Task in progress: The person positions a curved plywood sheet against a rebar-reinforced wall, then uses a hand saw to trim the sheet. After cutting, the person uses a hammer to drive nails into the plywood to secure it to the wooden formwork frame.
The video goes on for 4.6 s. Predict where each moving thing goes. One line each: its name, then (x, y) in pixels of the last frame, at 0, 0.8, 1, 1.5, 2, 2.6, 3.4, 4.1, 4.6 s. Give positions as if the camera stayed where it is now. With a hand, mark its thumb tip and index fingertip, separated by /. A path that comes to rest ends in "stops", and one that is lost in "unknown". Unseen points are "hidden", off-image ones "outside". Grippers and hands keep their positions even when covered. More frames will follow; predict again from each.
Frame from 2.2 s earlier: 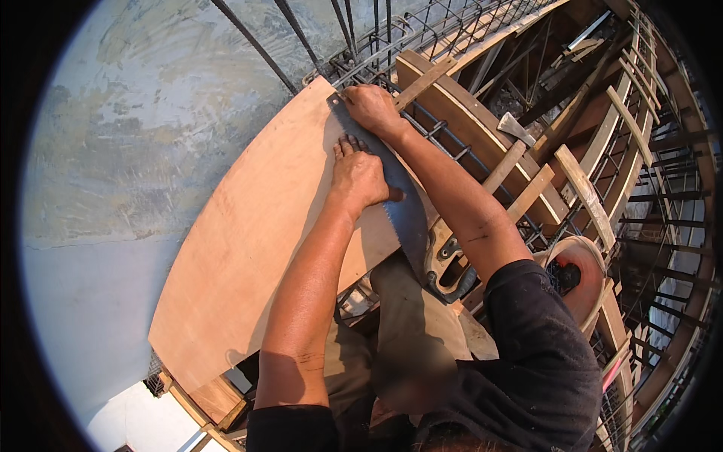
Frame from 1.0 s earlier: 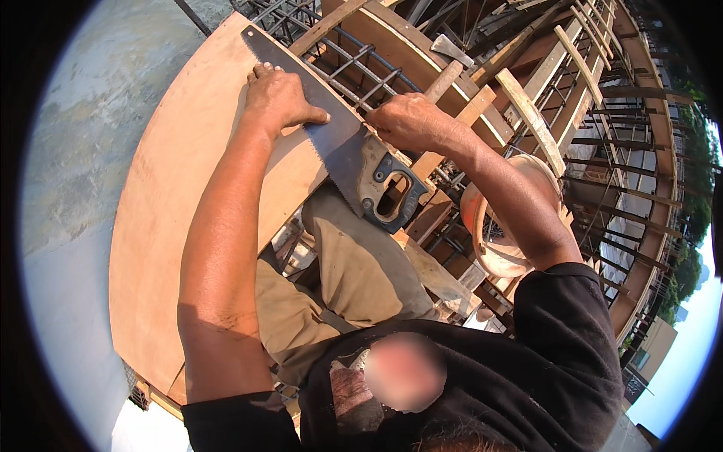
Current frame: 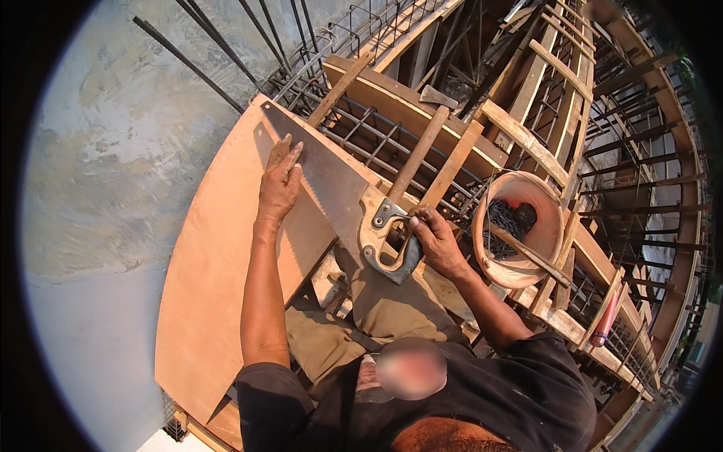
hand saw: (342, 194) (158, 130) (203, 141) (268, 159) (283, 161) (363, 161) (289, 146) (295, 143) (283, 140)
plywood sheet: (232, 254) (232, 254) (232, 254) (232, 254) (232, 254) (246, 240) (248, 248) (256, 242) (247, 248)
thin marking nail: (403, 216) (374, 172) (342, 196) (337, 179) (360, 191) (361, 179) (363, 163) (365, 159) (358, 160)
left hand: (302, 171)/(299, 143) (196, 156)/(185, 158) (214, 135)/(210, 148) (259, 144)/(260, 157) (280, 161)/(284, 168) (241, 124)/(241, 143) (255, 138)/(227, 138) (253, 131)/(234, 141) (232, 125)/(229, 145)
right hand: (409, 222)/(404, 222) (383, 193)/(377, 172) (333, 229)/(339, 202) (326, 213)/(334, 187) (350, 229)/(359, 199) (412, 255)/(430, 233) (352, 199)/(358, 171) (356, 194)/(360, 161) (348, 198)/(352, 164)

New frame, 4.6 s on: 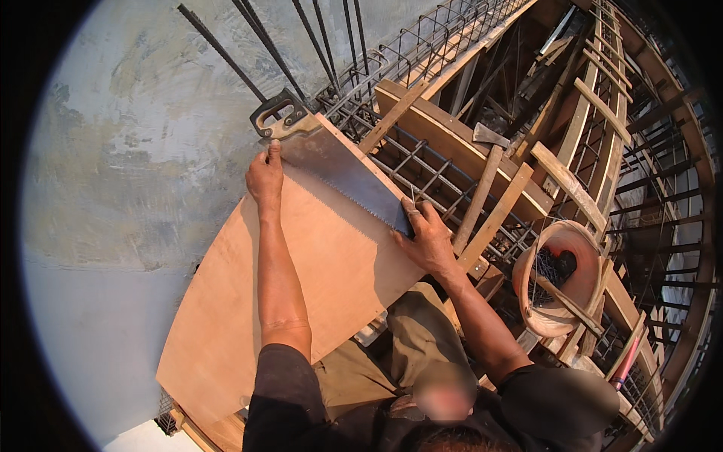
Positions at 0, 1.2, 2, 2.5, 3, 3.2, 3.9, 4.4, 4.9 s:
hand saw: (333, 164) (346, 173) (344, 169) (351, 176) (362, 191) (353, 191) (351, 173) stops
plywood sheet: (282, 271) (294, 274) (283, 284) (281, 284) (292, 286) (291, 287) (311, 290) stops
thin marking nail: (412, 195) (413, 205) hidden hidden (431, 223) (424, 226) (412, 212) (410, 216) (420, 214)
left hand: (278, 140)/(272, 160) (303, 154)/(297, 161) (352, 328)/(370, 326) (338, 335)/(355, 318) (346, 351)/(369, 340) (368, 369)/(386, 364) (386, 224)/(370, 203) stops
right hand: (398, 234)/(406, 199) (402, 240)/(412, 208) (399, 232)/(410, 200) (407, 237)/(415, 204) (417, 261)/(428, 229) (411, 265)/(422, 233) (393, 246)/(408, 216) (395, 249)/(406, 218) (406, 250)/(421, 218)

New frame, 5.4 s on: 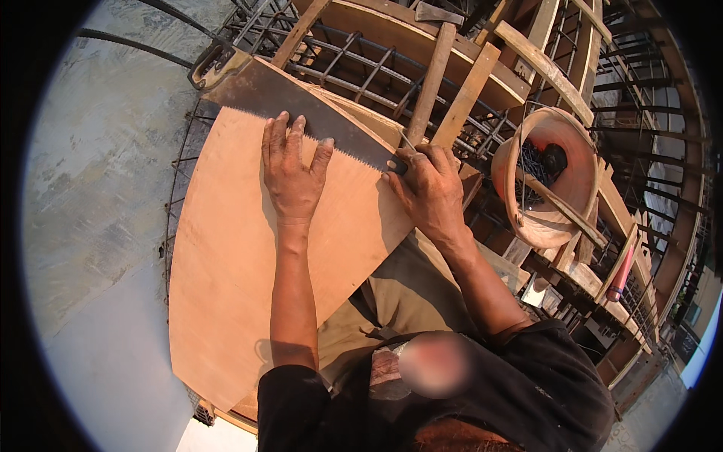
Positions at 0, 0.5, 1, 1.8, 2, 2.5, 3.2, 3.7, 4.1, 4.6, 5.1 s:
hand saw: (288, 104) (289, 105) (292, 104) (285, 103) (284, 103) (286, 106) (290, 104) (296, 104) (299, 102) (304, 102) (300, 97)
thin marking nail: (408, 142) (402, 158) (411, 150) (407, 153) (407, 152) (404, 134) (263, 58) (260, 57) (279, 63) (309, 84) (384, 138)
left hand: (328, 140)/(301, 120) (328, 144)/(303, 123) (330, 144)/(304, 123) (265, 94)/(219, 93) (267, 98)/(224, 95) (303, 106)/(256, 89) (309, 103)/(260, 87) (310, 101)/(263, 84) (314, 100)/(265, 81) (309, 98)/(260, 81) (305, 95)/(260, 80)
right hand: (394, 177)/(403, 152) (396, 183)/(400, 161) (399, 175)/(411, 158) (403, 171)/(411, 164) (404, 172)/(411, 166) (409, 152)/(409, 142) (274, 58)/(277, 57) (277, 56)/(275, 56) (299, 63)/(291, 63) (334, 85)/(323, 85) (413, 147)/(405, 143)

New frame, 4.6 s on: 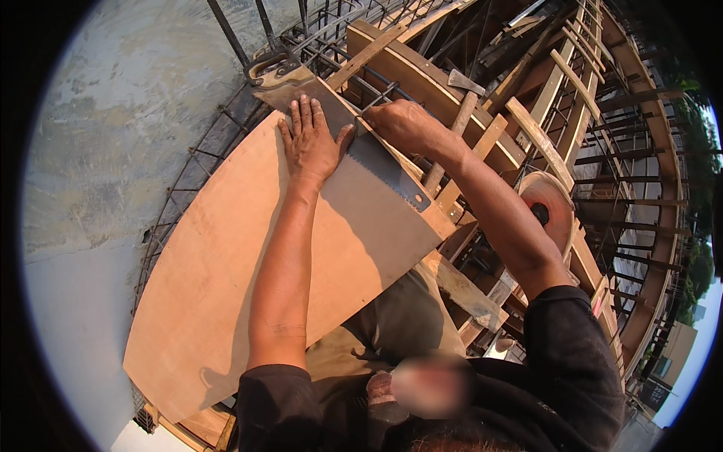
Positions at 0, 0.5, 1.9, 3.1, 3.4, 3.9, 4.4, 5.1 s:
hand saw: (345, 130) (339, 124) (322, 107) (303, 103) (430, 128) (592, 280) (566, 282) (575, 296)
plywood sheet: (265, 249) (265, 249) (265, 249) (265, 249) (265, 249) (265, 249) (265, 249) (249, 270)
thin marking nail: (359, 115) (413, 176) hidden hidden hidden hidden hidden hidden
left hand: (350, 128)/(310, 99) (347, 125)/(309, 98) (348, 141)/(344, 118) (275, 98)/(264, 91) (414, 140)/(399, 119) (549, 323)/(547, 290) (299, 329)/(314, 322) (235, 383)/(253, 358)
right hand: (382, 122)/(370, 120) (436, 189)/(429, 184) (368, 190)/(384, 163) (340, 152)/(349, 150) (456, 243)/(457, 227) (565, 330)/(560, 324) (539, 316)/(541, 321) (442, 207)/(451, 185)

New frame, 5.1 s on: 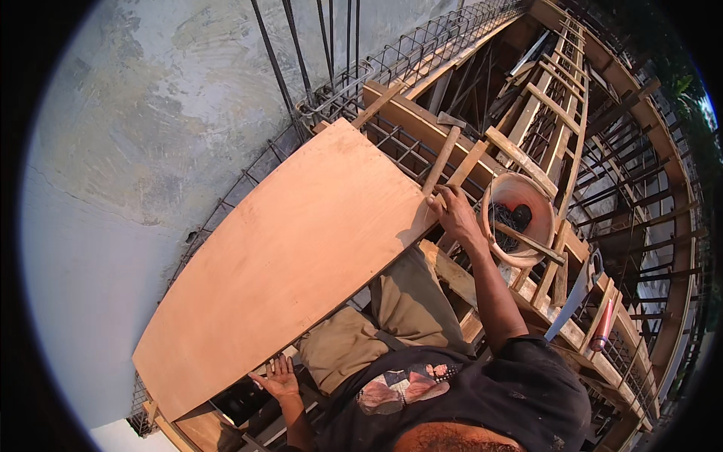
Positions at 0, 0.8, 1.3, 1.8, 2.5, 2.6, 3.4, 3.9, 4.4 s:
plywood sheet: (282, 254) (297, 220) (285, 234) stops
wooden-handled hatchet: (443, 153) (443, 153) (443, 153) (443, 153) (443, 153) (443, 153) (443, 153) (440, 151) (458, 189)
wooden-handled hammer: (525, 241) (525, 241) (525, 241) (525, 241) (525, 241) (525, 241) (516, 234) (530, 243) (575, 198)
left hand: (247, 374)/(269, 361) (241, 330)/(255, 324) (243, 340)/(259, 343) (307, 376)/(302, 370) (306, 373)/(302, 385) (307, 373)/(303, 385) (299, 294)/(292, 291) (442, 172)/(428, 163) (483, 200)/(476, 201)
right hand: (430, 200)/(439, 189) (375, 162)/(385, 163) (447, 246)/(455, 239) (459, 275)/(468, 273) (458, 285)/(468, 284) (459, 290)/(469, 288) (520, 248)/(522, 234) (546, 263)/(547, 249) (569, 224)/(560, 209)

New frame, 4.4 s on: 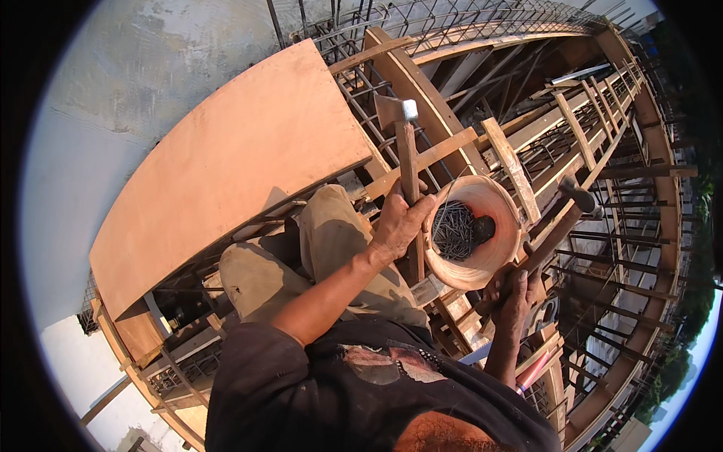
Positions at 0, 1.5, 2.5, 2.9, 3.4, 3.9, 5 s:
wooden-handled hatchet: (407, 175) (413, 206) (414, 205) (423, 215) (414, 212) (413, 213) (408, 202)
wooden-handled hammer: (548, 243) (490, 212) (422, 170) (490, 161) (470, 183) (522, 154) (463, 183)
left hand: (432, 198)/(425, 195) (433, 198)/(424, 199) (434, 196)/(426, 200) (444, 213)/(436, 214) (435, 209)/(433, 218) (433, 209)/(427, 212) (427, 199)/(421, 198)
right hand: (524, 271)/(524, 247) (475, 251)/(481, 229) (450, 188)/(463, 186) (477, 188)/(472, 192) (463, 209)/(461, 214) (497, 210)/(496, 195) (457, 208)/(454, 215)

